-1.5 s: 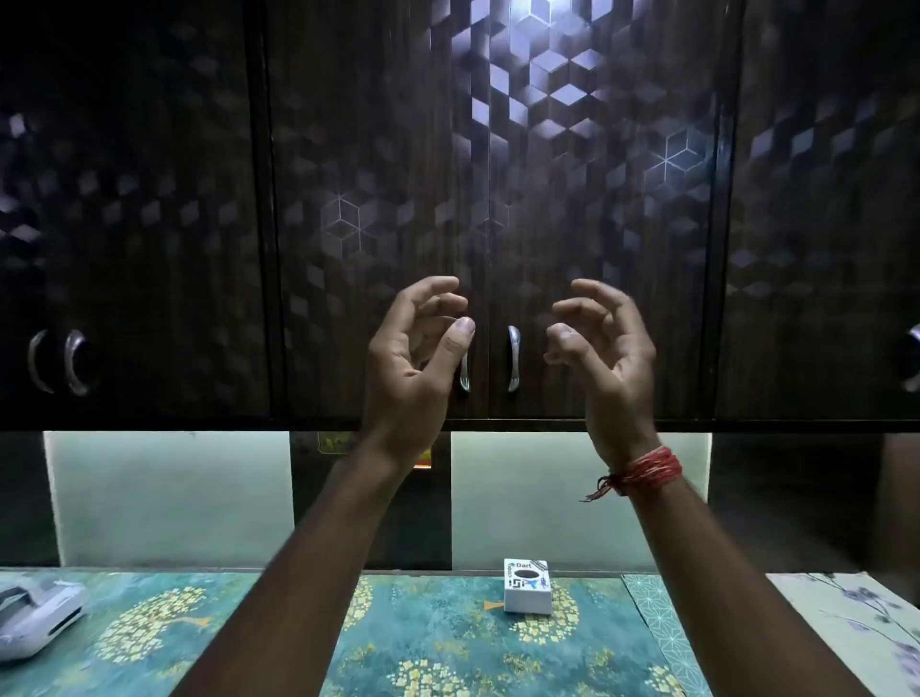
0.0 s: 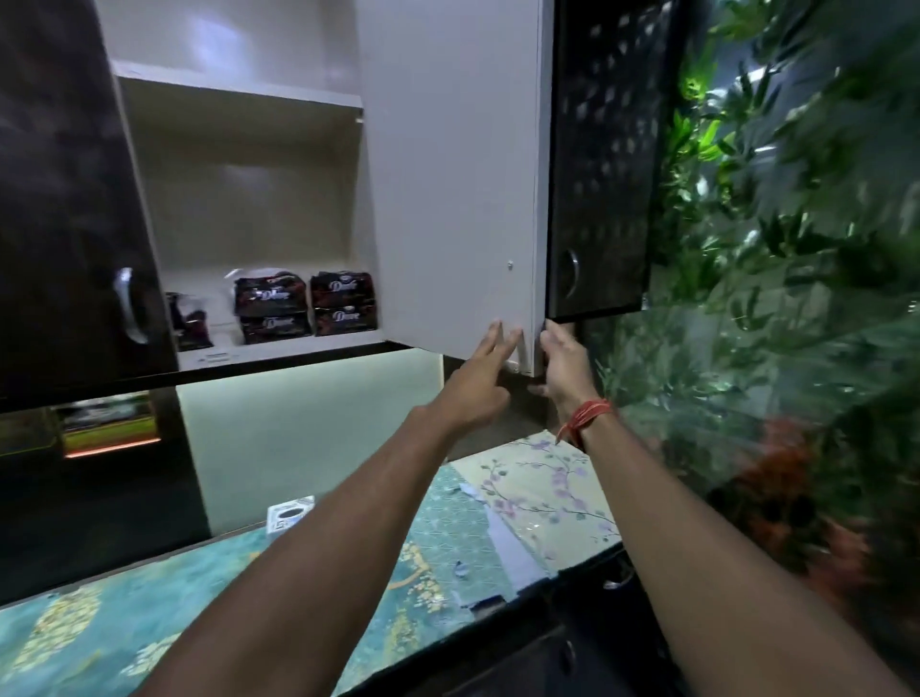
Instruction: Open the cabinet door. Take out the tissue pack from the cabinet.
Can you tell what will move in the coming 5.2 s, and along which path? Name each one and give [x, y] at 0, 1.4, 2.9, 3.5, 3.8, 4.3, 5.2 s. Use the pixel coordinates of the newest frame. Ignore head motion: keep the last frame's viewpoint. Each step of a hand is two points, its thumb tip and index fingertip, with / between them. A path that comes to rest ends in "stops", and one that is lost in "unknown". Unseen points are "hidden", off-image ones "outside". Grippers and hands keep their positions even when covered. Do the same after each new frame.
dark cabinet door, right-hinged: [454, 172] [231, 182] [231, 182] [231, 182] [231, 182] [231, 182] [395, 167]
dark cabinet door, left-hinged: [69, 201] outside outside outside stops
left hand: [495, 394]/[520, 326] [109, 346]/[105, 303] outside outside outside [51, 314]/[46, 280] [340, 316]/[348, 283]
right hand: [541, 336]/[537, 324] [153, 328]/[148, 307] outside outside [54, 346]/[64, 304] [179, 322]/[223, 276] [381, 300]/[384, 269]

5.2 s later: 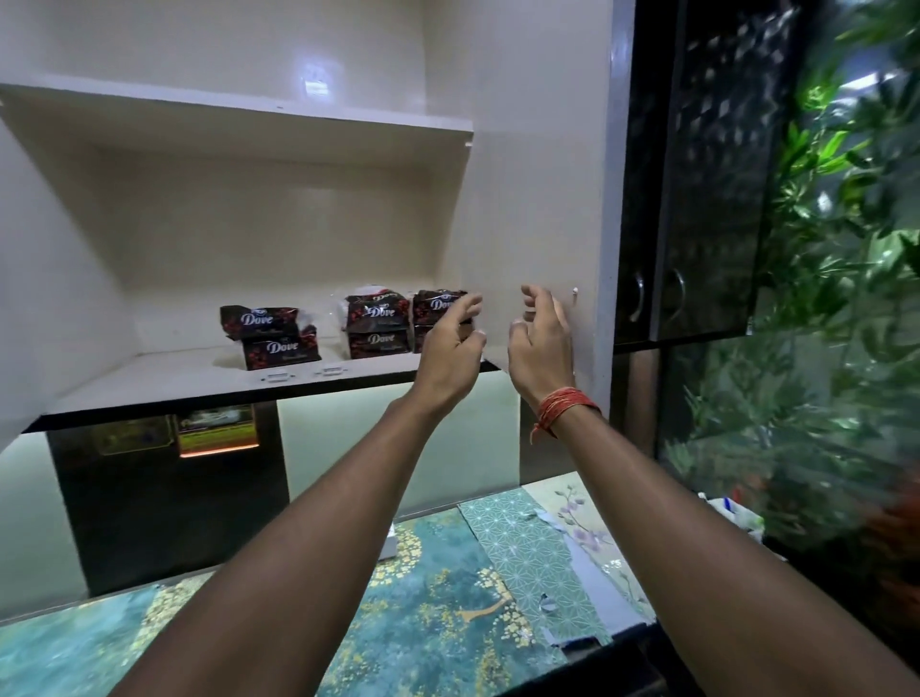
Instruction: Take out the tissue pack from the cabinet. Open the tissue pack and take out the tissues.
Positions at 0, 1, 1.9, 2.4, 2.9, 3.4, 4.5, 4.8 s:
dark cabinet door, right-hinged: [553, 187] [600, 209] [483, 303] hidden hidden hidden hidden hidden
black and clear Dove tissue pack: [260, 322] [260, 322] [260, 319] [248, 297] [275, 496] [304, 573] [281, 611] [259, 611]
stack of white tissues: hidden hidden hidden [244, 278] [271, 468] [310, 544] [317, 507] [293, 563]
left hand: [480, 336]/[485, 302] [594, 381]/[598, 331] [230, 298]/[220, 314] [223, 323]/[202, 299] [245, 520]/[254, 508] [274, 586]/[290, 577] [249, 628]/[250, 624] [245, 634]/[240, 628]
right hand: [523, 320]/[523, 289] [622, 344]/[625, 317] [279, 303]/[291, 313] [294, 301]/[289, 296] [304, 520]/[315, 498] [337, 508]/[334, 501] [341, 516]/[342, 514] [312, 576]/[312, 576]

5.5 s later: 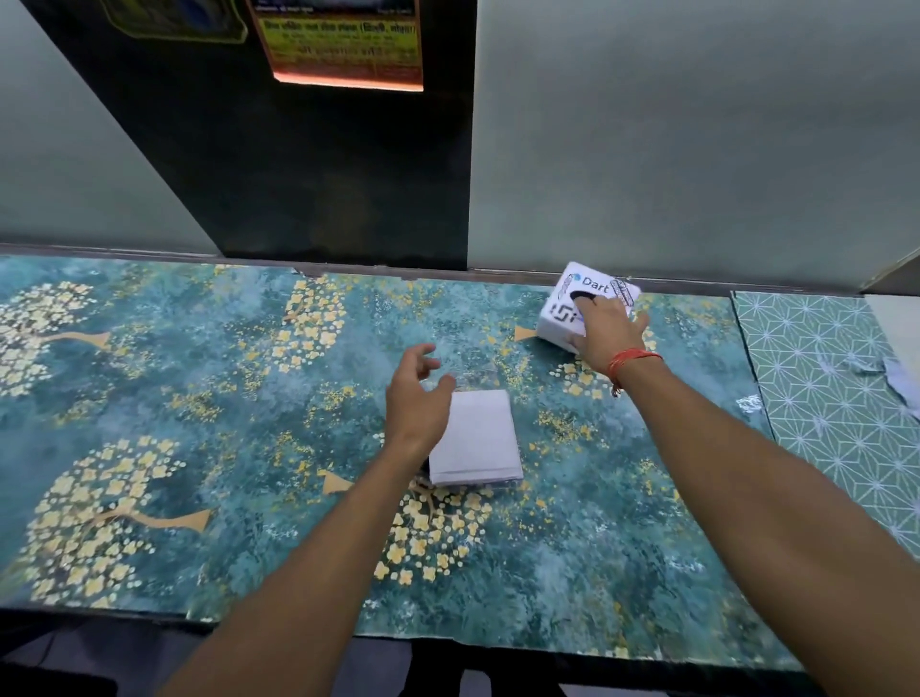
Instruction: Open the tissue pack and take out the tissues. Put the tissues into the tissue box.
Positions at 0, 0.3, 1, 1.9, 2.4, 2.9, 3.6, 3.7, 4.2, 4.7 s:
black and clear Dove tissue pack: [404, 440] [397, 466] stops
stack of white tissues: [474, 435] [474, 435] [474, 435] [474, 435] [471, 432] [485, 435] [480, 411] [487, 419] [511, 427] [504, 430]
white Dart tissue box: [586, 306] [546, 334] [544, 390] [572, 410] [574, 417] [575, 418] [517, 463] [520, 480] stops
gray tissue box base lid: hidden [512, 349] [510, 392] [371, 422] stops
left hand: [449, 370]/[435, 346] [520, 350]/[492, 325] [510, 373]/[514, 359] [338, 432]/[345, 439] [480, 432]/[415, 424] [485, 435]/[446, 433] [469, 409]/[473, 395] [477, 419]/[481, 408] [496, 397]/[462, 382] [466, 417]/[461, 406]
right hand: [575, 337]/[581, 312] [568, 313]/[558, 337] [577, 353]/[556, 384] [598, 379]/[587, 386] [602, 402]/[600, 425] [594, 410]/[597, 422] [539, 434]/[538, 443] [558, 403]/[558, 418] [539, 404]/[542, 395] [527, 408]/[541, 403]

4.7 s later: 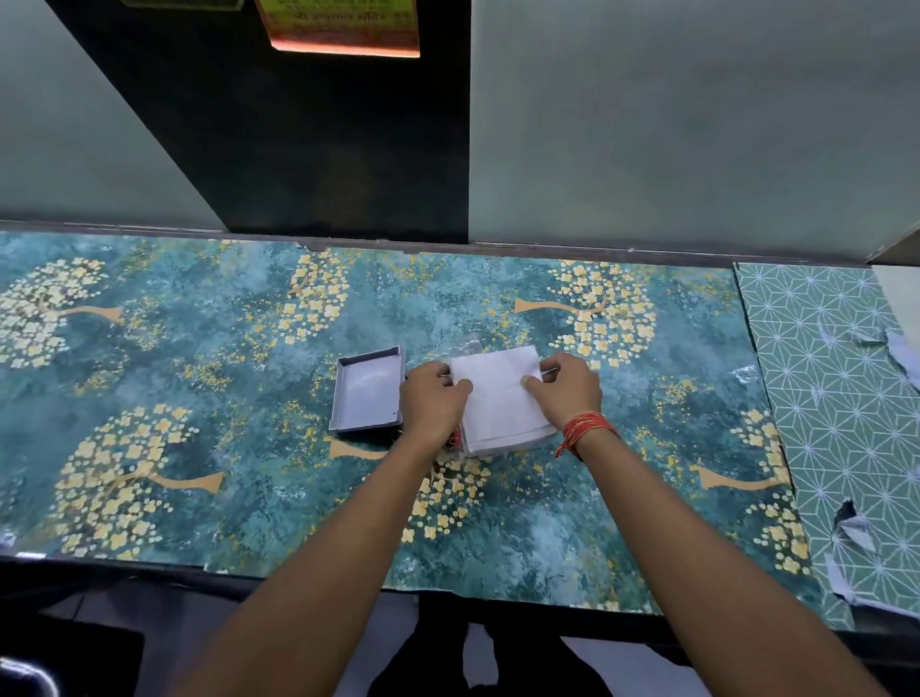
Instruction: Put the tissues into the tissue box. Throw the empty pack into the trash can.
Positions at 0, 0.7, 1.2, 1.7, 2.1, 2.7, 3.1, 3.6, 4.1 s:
stack of white tissues: [500, 395] [497, 407] [483, 398] [470, 406] [473, 408] hidden hidden hidden hidden
white Dart tissue box: [510, 443] [498, 408] [490, 405] [490, 405] [490, 405] [503, 432] [499, 428] [503, 423] [508, 368]
gray tissue box base lid: [368, 391] [368, 391] [368, 391] [356, 391] [363, 339] [497, 389] [493, 400] [498, 402] hidden
left hand: [465, 383]/[460, 374] [467, 388]/[447, 366] [485, 415]/[472, 369] [436, 379]/[426, 358] [362, 351]/[358, 368] [468, 395]/[465, 412] [468, 411]/[463, 433] [478, 400]/[465, 411] [471, 361]/[465, 361]
right hand: [525, 376]/[538, 371] [528, 387]/[532, 364] [498, 405]/[490, 383] [493, 384]/[486, 367] [469, 343]/[469, 338] [543, 382]/[535, 381] [540, 390]/[535, 400] [534, 393]/[526, 398] [538, 351]/[543, 348]

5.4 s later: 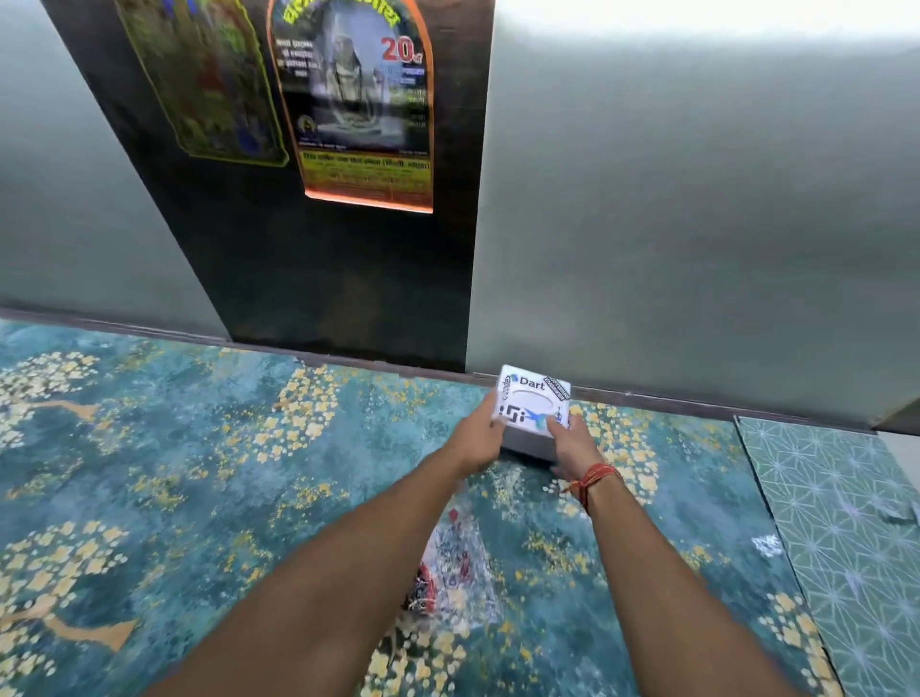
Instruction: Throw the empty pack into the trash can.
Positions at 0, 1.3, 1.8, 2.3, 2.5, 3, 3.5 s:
black and clear Dove tissue pack: [448, 568] [468, 593] [507, 672] outside outside outside outside
left hand: [501, 413]/[500, 386] [387, 513]/[431, 516] [503, 645]/[504, 615] outside outside outside outside
right hand: [546, 418]/[550, 417] [537, 555]/[546, 563] [528, 617]/[528, 600] outside outside outside outside

